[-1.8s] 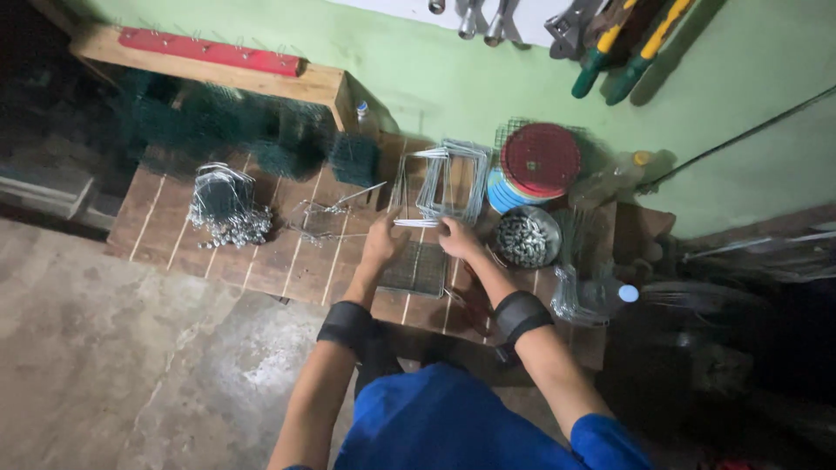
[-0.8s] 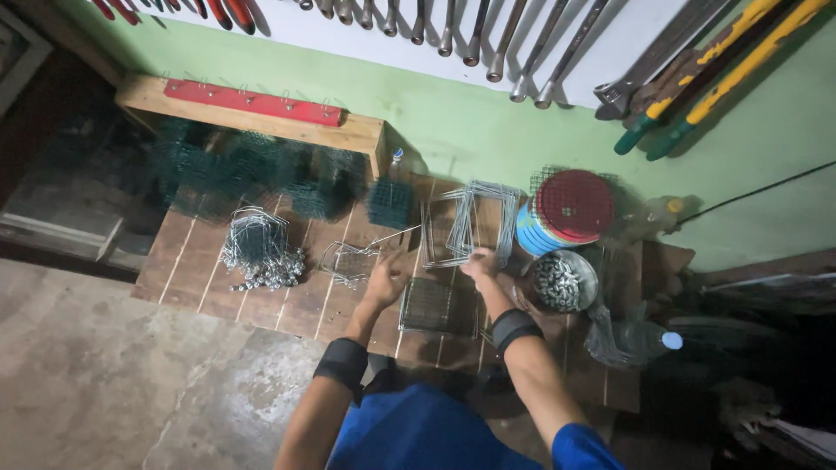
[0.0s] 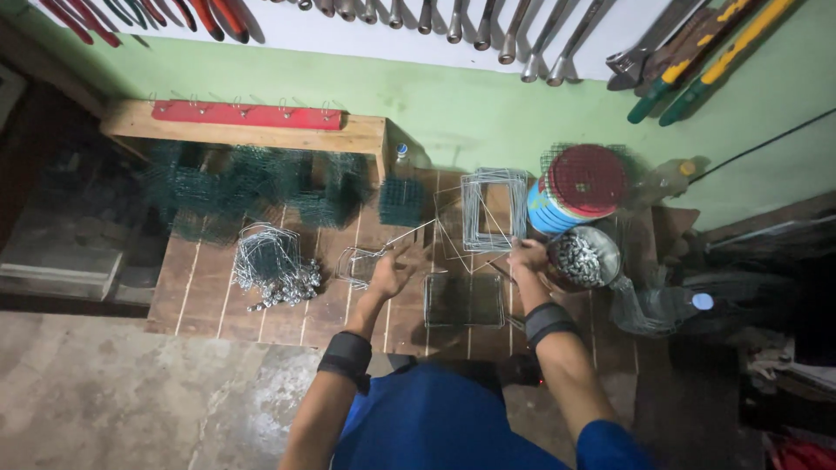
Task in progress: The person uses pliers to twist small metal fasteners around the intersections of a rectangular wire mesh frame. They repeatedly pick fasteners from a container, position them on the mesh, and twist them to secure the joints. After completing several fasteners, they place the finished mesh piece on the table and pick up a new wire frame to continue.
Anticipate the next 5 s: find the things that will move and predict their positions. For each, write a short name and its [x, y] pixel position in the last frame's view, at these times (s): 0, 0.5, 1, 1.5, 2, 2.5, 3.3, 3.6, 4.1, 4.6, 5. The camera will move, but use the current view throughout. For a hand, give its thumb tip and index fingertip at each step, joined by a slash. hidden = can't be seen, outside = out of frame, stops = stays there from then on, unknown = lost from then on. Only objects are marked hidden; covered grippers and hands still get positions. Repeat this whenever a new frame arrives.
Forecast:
single rectangular wire frame: [475, 232] [472, 230] [479, 224] [506, 185] [509, 187] [525, 183] [527, 202] [525, 208] [522, 215] [521, 218] [518, 221]
green wire mesh sheet: [587, 174] [587, 174] [587, 174] [587, 174] [587, 174] [587, 174] [613, 172] [624, 175] stops
left hand: [415, 267]/[408, 241] [424, 257]/[418, 233] [443, 232]/[439, 213] [463, 235]/[465, 211] [470, 232]/[466, 208] [501, 236]/[486, 211] [514, 260]/[494, 238] [516, 265]/[499, 243] [513, 271]/[498, 250] stops
right hand: [513, 237]/[516, 244] [520, 214]/[519, 220] [534, 206]/[530, 208] [539, 236]/[536, 237] [593, 235]/[587, 229] [618, 202]/[640, 177] [624, 204]/[657, 177] [638, 195]/[678, 173] [638, 201]/[662, 187] [648, 190]/[662, 178] [664, 179]/[671, 168]

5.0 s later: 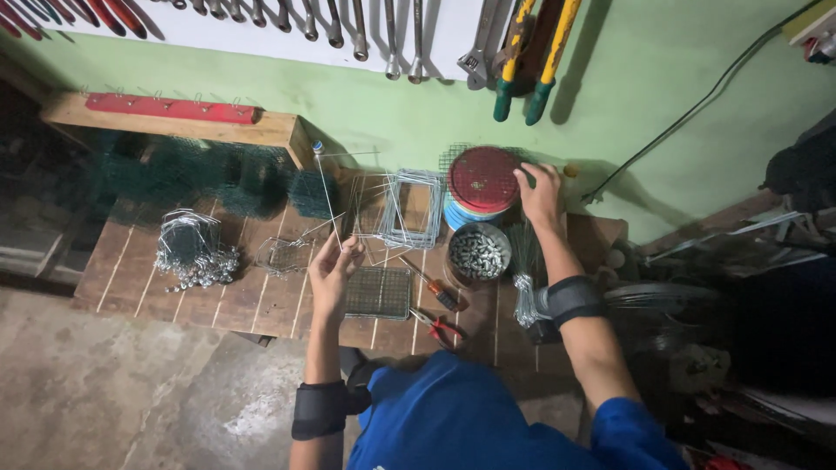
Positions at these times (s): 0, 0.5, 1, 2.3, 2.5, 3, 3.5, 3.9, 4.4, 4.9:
single rectangular wire frame: [357, 201] [355, 199] [372, 197] [322, 234] [324, 232] [328, 243] [315, 213] [306, 188] [309, 205] [291, 212]
green wire mesh sheet: [485, 172] [496, 139] [476, 152] [370, 183] [374, 182] [367, 195] [348, 181] [321, 152] [327, 179] [308, 185]
left hand: [348, 247]/[342, 227] [346, 248]/[339, 230] [356, 240]/[353, 222] [268, 246]/[282, 223] [265, 246]/[280, 224] [255, 232]/[271, 219] [232, 193]/[251, 178] [228, 182]/[201, 126] [171, 202]/[203, 168] [141, 214]/[194, 181]
right hand: [515, 173]/[524, 163] [537, 161]/[539, 158] [523, 173]/[529, 168] [402, 215]/[404, 192] [406, 218]/[418, 191] [390, 229]/[398, 199] [376, 217]/[393, 182] [386, 207]/[407, 180] [379, 251]/[417, 213] [346, 255]/[387, 211]

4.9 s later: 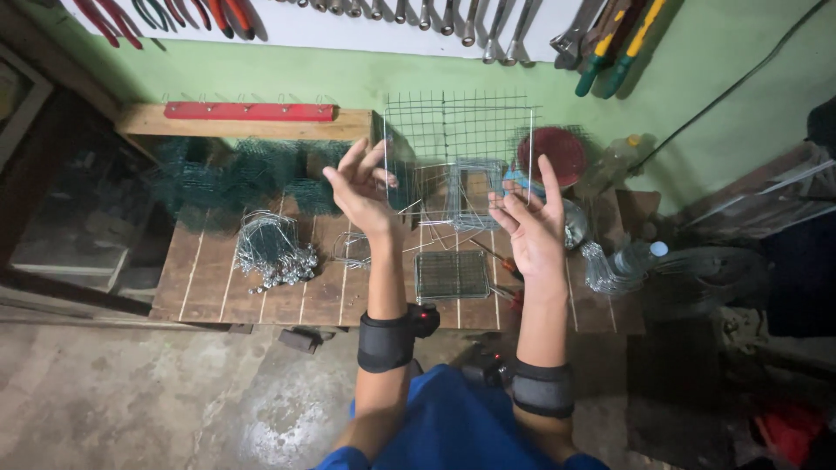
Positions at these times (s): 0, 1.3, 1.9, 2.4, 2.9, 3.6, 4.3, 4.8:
single rectangular wire frame: [458, 163] [457, 150] [481, 158] [486, 177] [454, 178] [476, 157] [447, 163] [444, 170]
green wire mesh sheet: [457, 144] [456, 130] [477, 131] [625, 140] [485, 168] [476, 130] [456, 128] [442, 142]
left hand: [325, 172]/[362, 142] [422, 187]/[394, 161] [404, 185]/[404, 160] [410, 180]/[414, 160] [388, 182]/[390, 164] [408, 181]/[385, 152] [394, 189]/[364, 158] [389, 185]/[382, 165]
right hand: [511, 199]/[539, 159] [498, 199]/[519, 171] [531, 193]/[548, 182] [587, 195]/[597, 196] [562, 202]/[564, 182] [547, 189]/[536, 169] [519, 187]/[509, 173] [514, 190]/[501, 180]

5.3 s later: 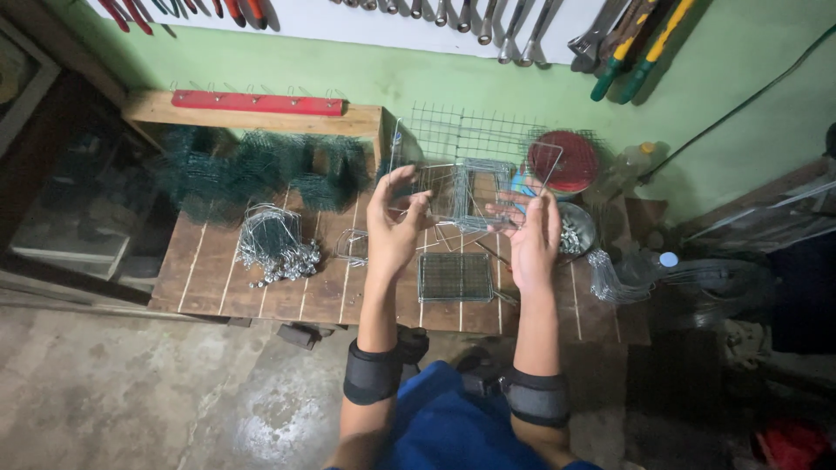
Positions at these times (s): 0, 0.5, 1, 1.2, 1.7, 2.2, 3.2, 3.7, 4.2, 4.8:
single rectangular wire frame: [473, 176] [462, 186] [456, 173] [468, 161] [462, 160] [461, 151] [460, 150] [458, 156] stops
green wire mesh sheet: [468, 150] [454, 160] [442, 155] [459, 152] [459, 153] [461, 138] [460, 143] stops
left hand: [423, 195]/[410, 166] [407, 194]/[405, 172] [400, 191]/[394, 168] [427, 205]/[408, 170] [422, 201]/[387, 154] [416, 191]/[390, 156] [439, 199]/[442, 174] [454, 209]/[450, 178] [458, 212]/[452, 182] [461, 210]/[452, 179]
right hand: [542, 198]/[528, 180] [521, 200]/[525, 172] [517, 203]/[509, 184] [531, 199]/[518, 183] [524, 202]/[515, 181] [517, 205]/[536, 173] [515, 211]/[525, 187] [519, 212]/[527, 187] [525, 213]/[531, 186] [484, 227]/[510, 189]

